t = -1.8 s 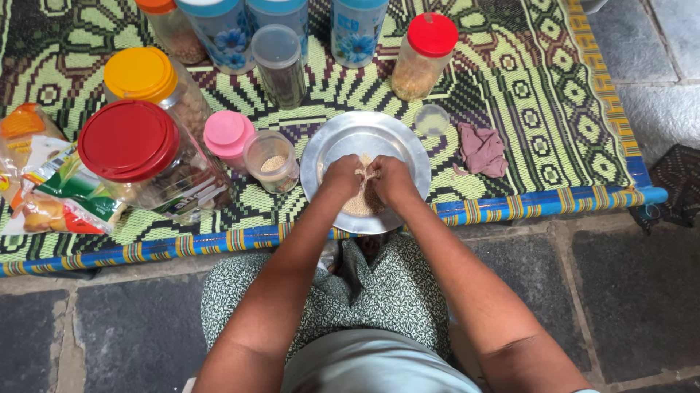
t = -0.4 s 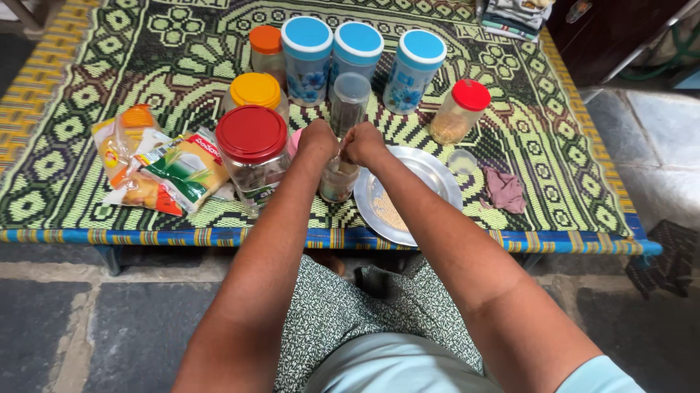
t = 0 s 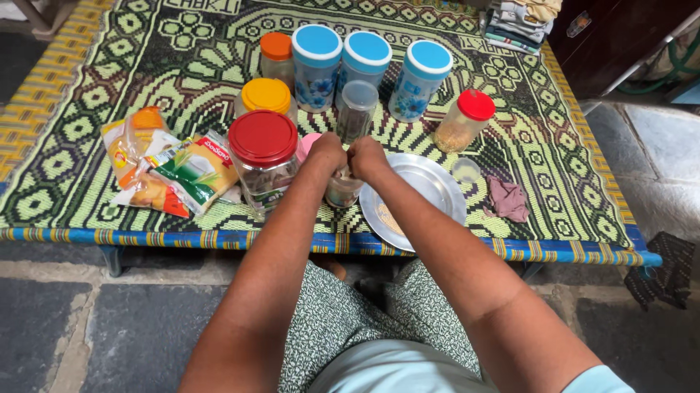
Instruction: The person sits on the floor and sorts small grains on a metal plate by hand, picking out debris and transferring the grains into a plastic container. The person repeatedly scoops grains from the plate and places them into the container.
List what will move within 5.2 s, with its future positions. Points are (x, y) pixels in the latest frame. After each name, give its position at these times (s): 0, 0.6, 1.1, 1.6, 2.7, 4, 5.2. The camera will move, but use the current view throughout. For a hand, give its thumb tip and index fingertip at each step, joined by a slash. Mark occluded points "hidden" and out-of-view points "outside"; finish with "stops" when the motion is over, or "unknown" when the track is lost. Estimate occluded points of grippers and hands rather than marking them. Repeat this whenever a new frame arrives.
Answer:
pile of small beige grains: (386, 217) (386, 217) (386, 217) (414, 209) (421, 206) (425, 201) (470, 164)
left hand: (340, 163)/(335, 157) (347, 171)/(341, 167) (364, 154)/(356, 156) (393, 201)/(390, 202) (403, 195)/(402, 187) (399, 207)/(396, 206) (347, 158)/(343, 157)
right hand: (354, 168)/(349, 160) (348, 166)/(351, 158) (385, 162)/(385, 155) (438, 209)/(439, 196) (419, 195)/(413, 183) (407, 209)/(408, 207) (357, 160)/(361, 158)

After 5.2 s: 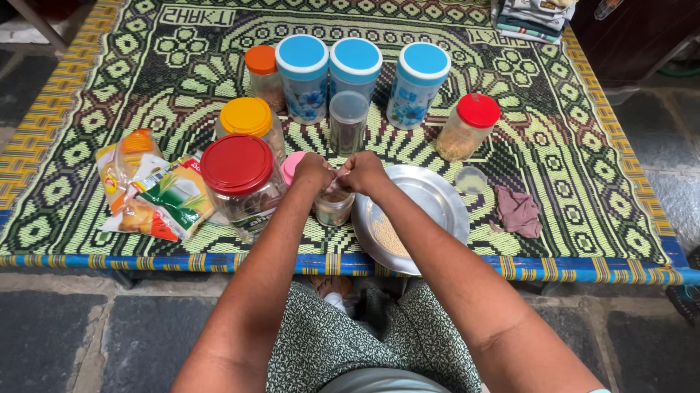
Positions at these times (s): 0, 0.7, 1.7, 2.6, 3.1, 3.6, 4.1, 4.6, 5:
pile of small beige grains: (387, 235) (387, 235) (387, 235) (429, 202) (430, 207) (415, 210) (402, 223) (399, 221) (395, 222)
left hand: (333, 176)/(328, 176) (326, 182)/(323, 175) (337, 177)/(334, 174) (391, 214)/(386, 202) (408, 216)/(409, 208) (394, 220)/(392, 207) (389, 220)/(386, 203) (384, 218)/(384, 206) (384, 236)/(375, 218)
right hand: (339, 181)/(344, 179) (339, 185)/(338, 180) (358, 174)/(355, 168) (422, 226)/(431, 211) (416, 227)/(425, 211) (410, 228)/(416, 210) (397, 222)/(398, 207) (412, 221)/(408, 209) (409, 231)/(412, 216)

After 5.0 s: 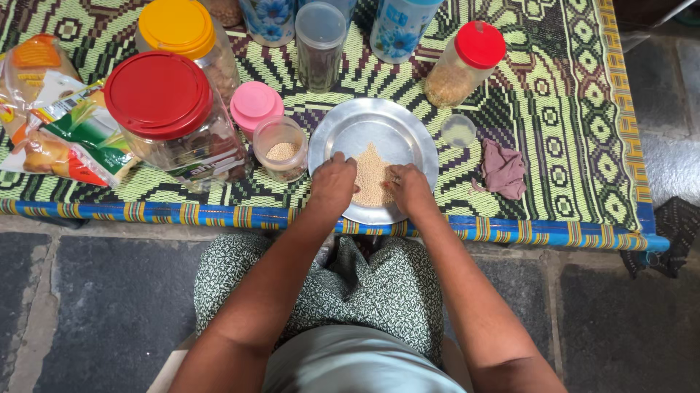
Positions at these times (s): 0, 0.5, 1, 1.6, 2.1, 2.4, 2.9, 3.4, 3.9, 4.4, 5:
pile of small beige grains: (371, 179) (369, 180) (371, 178) (370, 179) (356, 184) (356, 184) (356, 184) (356, 184) (356, 184) (356, 184) (379, 176)
left hand: (358, 189)/(349, 168) (349, 180)/(352, 167) (360, 183)/(364, 171) (370, 175)/(369, 175) (329, 126)/(327, 128) (279, 114)/(271, 101) (271, 124)/(267, 105) (276, 128)/(274, 117) (287, 127)/(277, 113) (360, 108)/(355, 106) (368, 152)/(366, 149)
right hand: (386, 184)/(391, 168) (375, 190)/(384, 171) (377, 194)/(381, 177) (374, 180)/(377, 180) (338, 131)/(340, 130) (290, 119)/(292, 117) (289, 129)/(291, 119) (295, 135)/(291, 120) (292, 128)/(294, 120) (368, 115)/(370, 109) (399, 153)/(387, 147)

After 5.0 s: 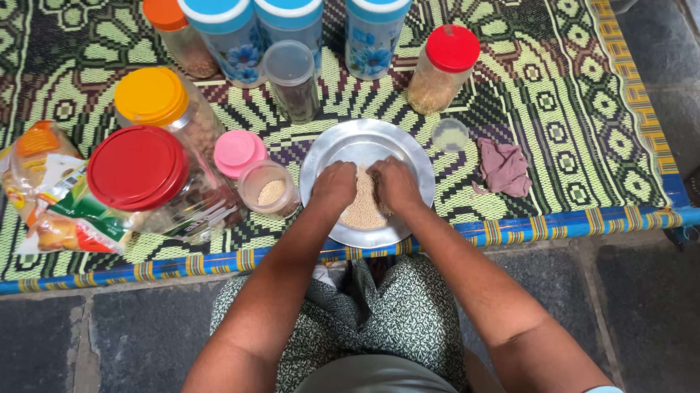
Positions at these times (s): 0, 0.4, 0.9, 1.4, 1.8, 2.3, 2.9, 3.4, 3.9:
left hand: (351, 180)/(350, 177) (353, 179)/(359, 171) (355, 187)/(358, 178) (366, 184)/(356, 195) (361, 202)/(354, 202) (342, 168)/(341, 172) (268, 168)/(259, 156) (262, 166)/(257, 154) (271, 173)/(268, 165)
right hand: (382, 175)/(370, 171) (377, 178)/(369, 173) (368, 194)/(365, 183) (363, 191)/(364, 189) (363, 197)/(365, 195) (341, 179)/(344, 176) (277, 164)/(282, 159) (270, 174)/(274, 166) (275, 172)/(272, 166)

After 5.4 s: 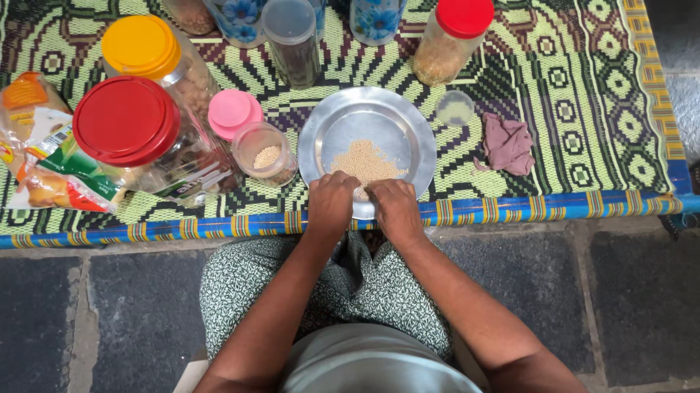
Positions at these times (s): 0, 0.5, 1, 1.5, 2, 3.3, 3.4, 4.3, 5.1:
left hand: (349, 189)/(357, 184) (352, 194)/(359, 192) (350, 190)/(357, 188) (353, 192)/(359, 194) (355, 192)/(362, 190) (376, 196)/(355, 134) (375, 194)/(357, 136) (353, 159)/(357, 138) (341, 160)/(337, 145)
right hand: (374, 197)/(370, 189) (372, 200)/(366, 195) (370, 197)/(366, 197) (373, 196)/(370, 193) (380, 195)/(371, 190) (370, 159)/(384, 135) (373, 157)/(384, 132) (379, 162)/(362, 138) (375, 189)/(390, 156)

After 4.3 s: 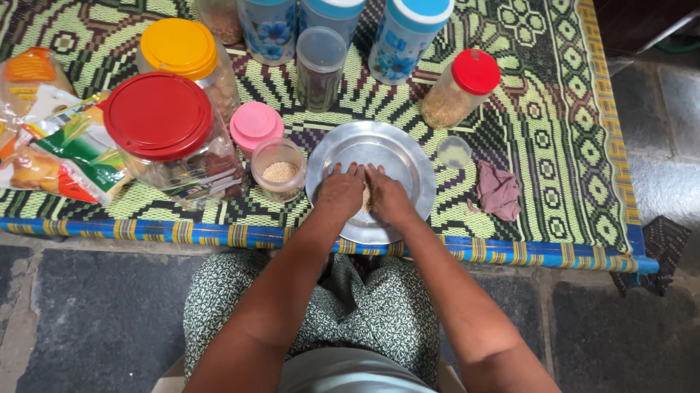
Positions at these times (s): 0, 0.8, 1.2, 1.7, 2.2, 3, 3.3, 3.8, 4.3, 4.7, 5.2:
left hand: (357, 185)/(361, 165) (346, 184)/(343, 170) (353, 191)/(351, 174) (364, 193)/(369, 185) (372, 190)/(371, 184) (354, 185)/(360, 164) (291, 131)/(290, 125) (271, 144)/(268, 138) (271, 150)/(268, 141) (269, 149)/(271, 142) (348, 186)/(345, 180)
right hand: (380, 191)/(366, 166) (374, 215)/(392, 186) (375, 212)/(389, 187) (372, 202)/(379, 190) (378, 196)/(382, 191) (367, 174)/(372, 170) (309, 146)/(315, 140) (290, 147)/(287, 146) (286, 151)/(285, 150) (300, 147)/(297, 142) (401, 182)/(399, 176)

